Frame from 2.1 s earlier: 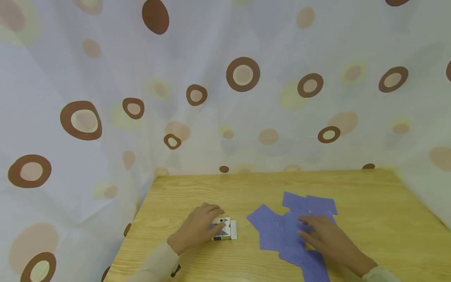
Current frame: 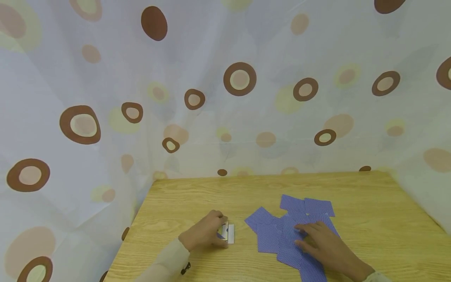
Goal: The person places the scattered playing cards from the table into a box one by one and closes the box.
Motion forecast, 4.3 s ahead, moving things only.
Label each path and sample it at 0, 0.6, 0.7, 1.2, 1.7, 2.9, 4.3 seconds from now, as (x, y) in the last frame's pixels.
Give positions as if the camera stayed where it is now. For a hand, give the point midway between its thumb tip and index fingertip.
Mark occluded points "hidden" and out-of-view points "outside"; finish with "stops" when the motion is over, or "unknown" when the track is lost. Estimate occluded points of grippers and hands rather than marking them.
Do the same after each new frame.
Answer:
right hand: (297, 231) (302, 220) (304, 217) (313, 207) (320, 204) (325, 217) (324, 216)

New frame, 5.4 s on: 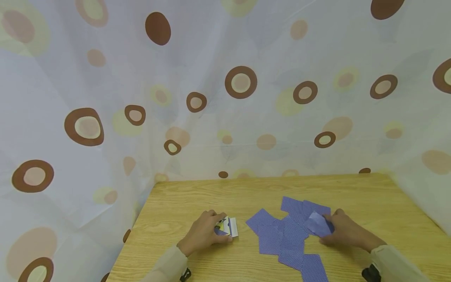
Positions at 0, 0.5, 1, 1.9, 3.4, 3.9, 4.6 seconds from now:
blue-backed playing card: (320, 225) (321, 229) (320, 222) (314, 220) (299, 221) (295, 222) (288, 221)
right hand: (323, 223) (324, 226) (323, 222) (317, 220) (303, 221) (300, 222) (290, 220)

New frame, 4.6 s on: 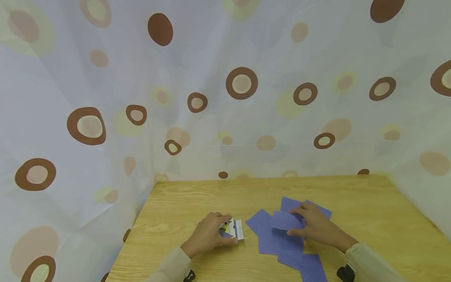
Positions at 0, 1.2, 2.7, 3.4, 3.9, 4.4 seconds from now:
blue-backed playing card: (288, 221) (275, 222) (258, 224) (252, 229) (250, 230) (247, 231)
right hand: (290, 220) (280, 220) (263, 222) (256, 226) (254, 227) (250, 228)

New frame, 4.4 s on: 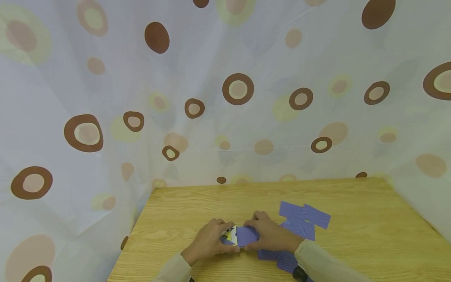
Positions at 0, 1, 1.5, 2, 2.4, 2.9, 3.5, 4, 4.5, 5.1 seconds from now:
right hand: (248, 233) (246, 232) (244, 233) (251, 226) (271, 221) (291, 219) (311, 215) (317, 213) (319, 216) (316, 217)

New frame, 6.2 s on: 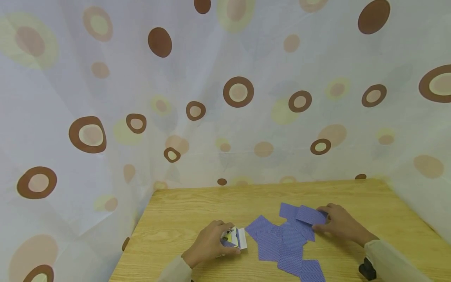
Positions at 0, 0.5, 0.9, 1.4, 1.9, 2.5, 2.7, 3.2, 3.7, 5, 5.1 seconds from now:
blue-backed playing card: (311, 216) (307, 218) (304, 219) (300, 219) (297, 219) (292, 220) (289, 221) (280, 222) (275, 224) (266, 230) (265, 230)
right hand: (316, 216) (312, 218) (308, 219) (304, 219) (301, 219) (297, 221) (293, 220) (286, 221) (281, 222) (272, 227) (271, 227)

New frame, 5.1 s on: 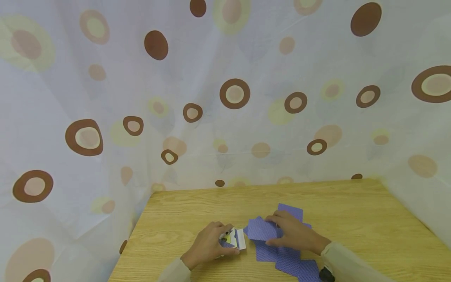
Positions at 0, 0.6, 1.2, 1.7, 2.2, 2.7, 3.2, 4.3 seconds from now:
blue-backed playing card: (262, 230) (256, 231) (252, 236) (250, 238) (246, 239) (244, 239) hidden hidden
right hand: (268, 227) (263, 229) (258, 232) (254, 234) (250, 235) (247, 234) (248, 233) (288, 239)

